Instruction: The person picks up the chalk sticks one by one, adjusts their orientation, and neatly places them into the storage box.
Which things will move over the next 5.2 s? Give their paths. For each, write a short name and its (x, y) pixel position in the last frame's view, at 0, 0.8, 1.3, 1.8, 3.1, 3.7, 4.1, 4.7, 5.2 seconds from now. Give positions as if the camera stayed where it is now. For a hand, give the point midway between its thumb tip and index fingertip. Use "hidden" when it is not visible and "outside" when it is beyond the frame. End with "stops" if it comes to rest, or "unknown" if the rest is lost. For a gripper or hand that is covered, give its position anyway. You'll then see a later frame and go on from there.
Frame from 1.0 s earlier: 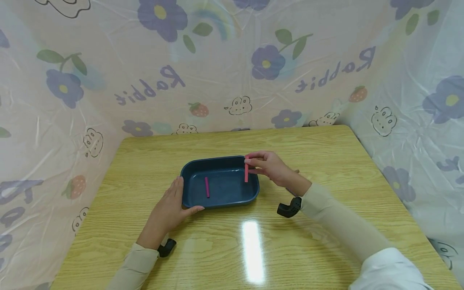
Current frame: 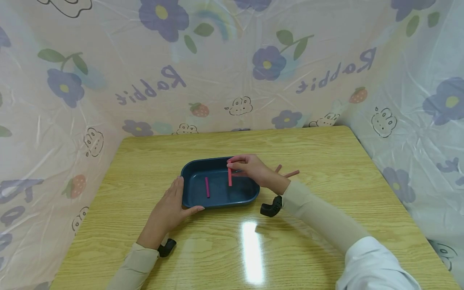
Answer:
coral pink chalk stick: (230, 176) (219, 180) (214, 183) (212, 184) stops
right hand: (230, 164) (218, 169) (212, 174) (211, 176) (210, 179) (210, 179) (211, 179) (210, 179) (212, 175)

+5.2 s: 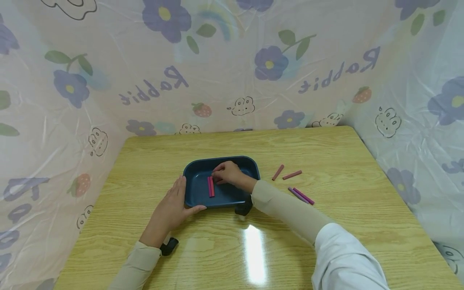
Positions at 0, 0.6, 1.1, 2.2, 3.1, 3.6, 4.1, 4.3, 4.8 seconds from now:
right hand: (214, 174) (227, 165) (245, 158) (282, 159) (285, 170) (280, 174) stops

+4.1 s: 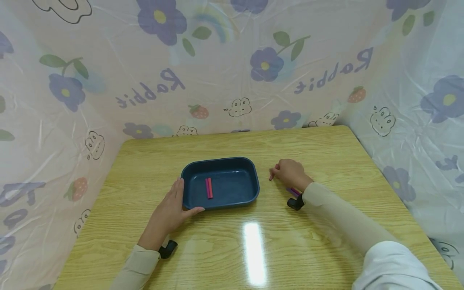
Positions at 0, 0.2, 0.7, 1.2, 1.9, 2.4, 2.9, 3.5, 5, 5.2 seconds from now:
dusty pink chalk stick: (273, 172) (274, 172) (273, 171) (271, 170) (268, 159) (258, 158) (245, 166) (232, 172) (218, 182) (218, 182)
right hand: (275, 175) (275, 175) (278, 175) (277, 172) (270, 157) (258, 156) (245, 164) (233, 172) (219, 182) (219, 183)

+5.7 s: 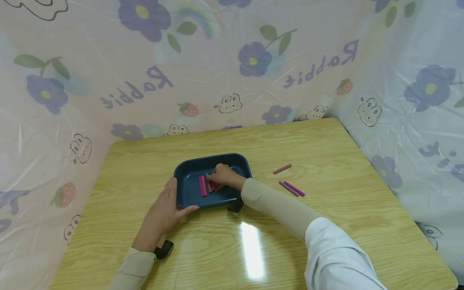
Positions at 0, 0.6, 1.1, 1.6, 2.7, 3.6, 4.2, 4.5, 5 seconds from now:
right hand: (209, 182) (209, 183) (209, 184) (208, 182) (243, 153) (285, 165) (287, 171) stops

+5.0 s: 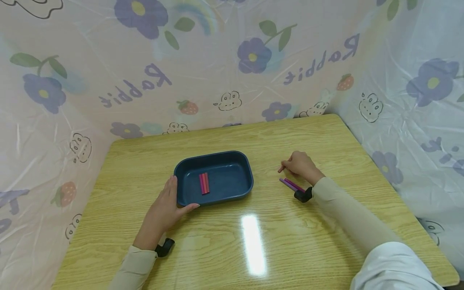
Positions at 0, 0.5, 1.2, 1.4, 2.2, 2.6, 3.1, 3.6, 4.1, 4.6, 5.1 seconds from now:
dusty pink chalk stick: (284, 165) (287, 166) (280, 159) (277, 157) (246, 159) (231, 166) (220, 174) (212, 179) (211, 182) stops
right hand: (289, 169) (291, 168) (283, 160) (279, 158) (247, 159) (231, 166) (220, 175) (213, 180) (212, 183) (211, 182) (212, 178)

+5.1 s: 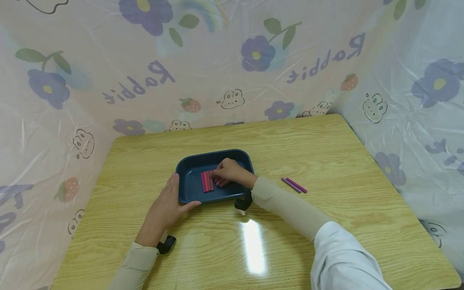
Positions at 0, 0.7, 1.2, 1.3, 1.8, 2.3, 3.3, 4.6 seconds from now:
magenta chalk stick: (297, 185) (297, 185) (297, 185) (297, 185) (297, 185) (297, 185) (298, 186) (301, 177)
lavender chalk stick: (291, 185) (291, 185) (291, 185) (291, 185) (291, 185) (291, 185) (291, 186) (279, 175)
right hand: (214, 177) (238, 163) (266, 158) (271, 159) (290, 170) (297, 181) (298, 183) (307, 179)

